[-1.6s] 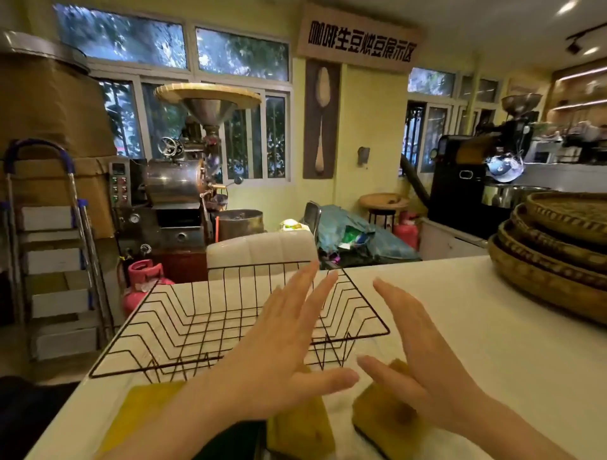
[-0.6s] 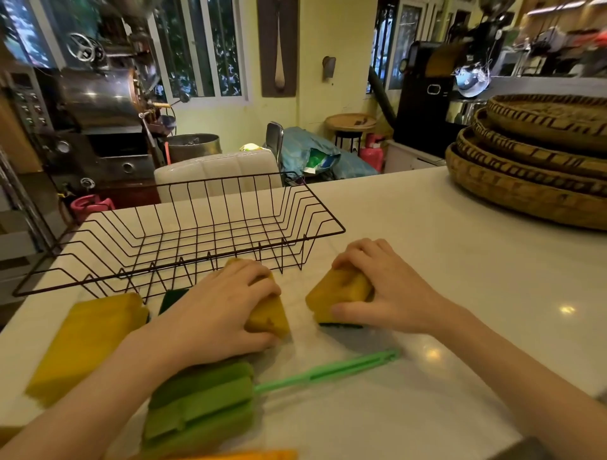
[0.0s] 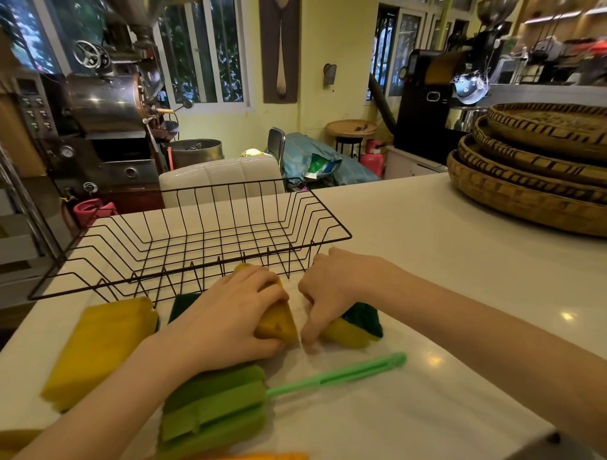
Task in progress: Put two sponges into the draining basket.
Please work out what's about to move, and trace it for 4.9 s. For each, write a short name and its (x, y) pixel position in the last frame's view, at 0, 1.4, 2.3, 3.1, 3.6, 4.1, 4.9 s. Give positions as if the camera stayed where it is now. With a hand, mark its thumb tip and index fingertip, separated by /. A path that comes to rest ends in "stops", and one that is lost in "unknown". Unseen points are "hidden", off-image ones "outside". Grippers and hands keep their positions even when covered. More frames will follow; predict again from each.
yellow sponge with green scouring pad: (349, 321) (346, 308) (350, 309) (340, 210) (285, 203) (276, 218) (278, 224)
yellow sponge with green scouring pad: (269, 311) (285, 303) (297, 312) (281, 215) (248, 205) (242, 225) (244, 226)
left hand: (292, 344)/(300, 291) (290, 252)/(293, 250) (323, 324)/(303, 294) (298, 249)/(293, 200) (256, 221)/(257, 193) (249, 238)/(249, 213) (251, 236)/(253, 216)
right hand: (296, 341)/(323, 307) (331, 339)/(312, 283) (338, 348)/(329, 284) (335, 238)/(310, 189) (281, 221)/(263, 189) (269, 232)/(259, 204) (273, 235)/(259, 209)

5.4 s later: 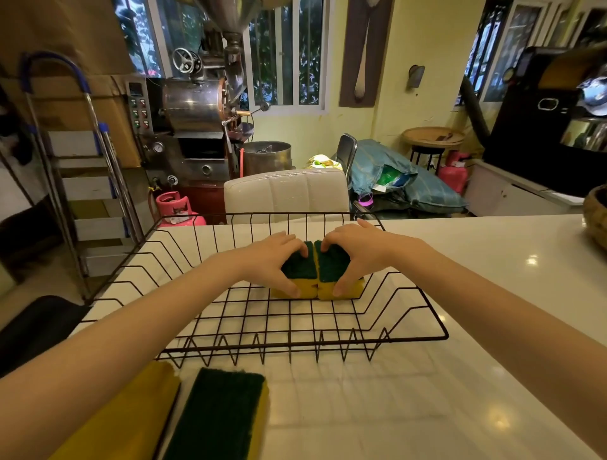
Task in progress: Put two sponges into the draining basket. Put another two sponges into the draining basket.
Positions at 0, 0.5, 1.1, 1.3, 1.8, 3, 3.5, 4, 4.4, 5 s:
yellow sponge with green scouring pad: (220, 419) (220, 419) (234, 400) (235, 399) (265, 402) (266, 412) (263, 416) (263, 421) (261, 423) (258, 345)
yellow sponge with green scouring pad: (128, 417) (128, 417) (147, 405) (157, 394) (146, 389) (143, 435) (134, 424) (130, 442) (151, 434) (136, 345)
left hand: (304, 293)/(309, 256) (238, 319)/(252, 227) outside/(160, 399) outside/(151, 380) outside/(141, 376) (213, 443)/(218, 401) outside/(168, 399) outside/(200, 420) outside/(198, 410) (54, 449)/(159, 274)
right hand: (330, 293)/(320, 252) (214, 321)/(231, 216) outside/(180, 415) outside/(183, 412) outside/(209, 416) outside/(216, 414) outside/(209, 416) outside/(213, 414) outside/(212, 417) (233, 440)/(209, 332)

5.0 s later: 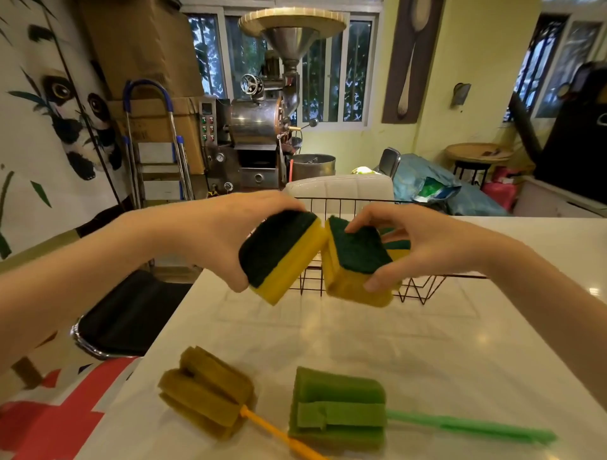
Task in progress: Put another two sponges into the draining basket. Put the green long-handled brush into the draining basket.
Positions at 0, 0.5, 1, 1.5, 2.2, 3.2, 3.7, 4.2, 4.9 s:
yellow sponge with green scouring pad: (358, 260) (328, 198) (323, 224) (324, 238) (326, 243) stops
yellow sponge with green scouring pad: (283, 254) (285, 209) (287, 235) (290, 237) stops
green long-handled sponge brush: (393, 416) (393, 416) (393, 416) (393, 416) (393, 416) (393, 416) (393, 416) (385, 395) (360, 240)
left hand: (261, 287)/(311, 204) (285, 232)/(299, 180) (291, 246)/(301, 217) (294, 246)/(306, 221) (290, 225)/(294, 194) (277, 232)/(281, 202) (382, 426)/(399, 313) (368, 430)/(379, 371) (341, 257)/(352, 213)
right hand: (362, 284)/(342, 235) (326, 215)/(322, 171) (321, 236)/(316, 202) (320, 248)/(311, 220) (347, 218)/(338, 201) (417, 241)/(419, 203) (438, 380)/(409, 341) (431, 415)/(415, 399) (399, 244)/(386, 236)

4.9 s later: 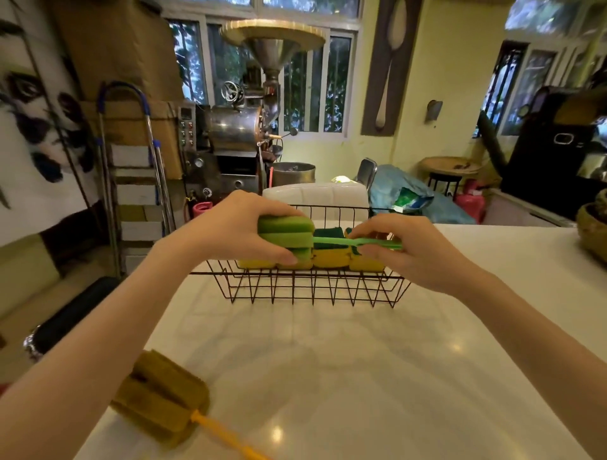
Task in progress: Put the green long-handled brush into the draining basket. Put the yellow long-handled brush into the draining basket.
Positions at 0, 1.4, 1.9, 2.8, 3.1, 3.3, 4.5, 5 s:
green long-handled sponge brush: (319, 240) (286, 271) stops
yellow long-handled sponge brush: (211, 427) (211, 427) (211, 427) (228, 420) (254, 345) (282, 285) (357, 167) (335, 184)
left hand: (299, 256)/(313, 214) (271, 274)/(274, 253) (266, 244)/(278, 229) (183, 435)/(221, 370) (224, 370)/(243, 316) (264, 308)/(270, 262) (329, 193)/(319, 164) (303, 207)/(312, 208)
right hand: (356, 244)/(344, 236) (337, 276)/(319, 271) (304, 246)/(289, 226) (236, 453)/(225, 430) (274, 356)/(261, 348) (309, 286)/(295, 279) (335, 185)/(334, 178) (351, 176)/(342, 166)

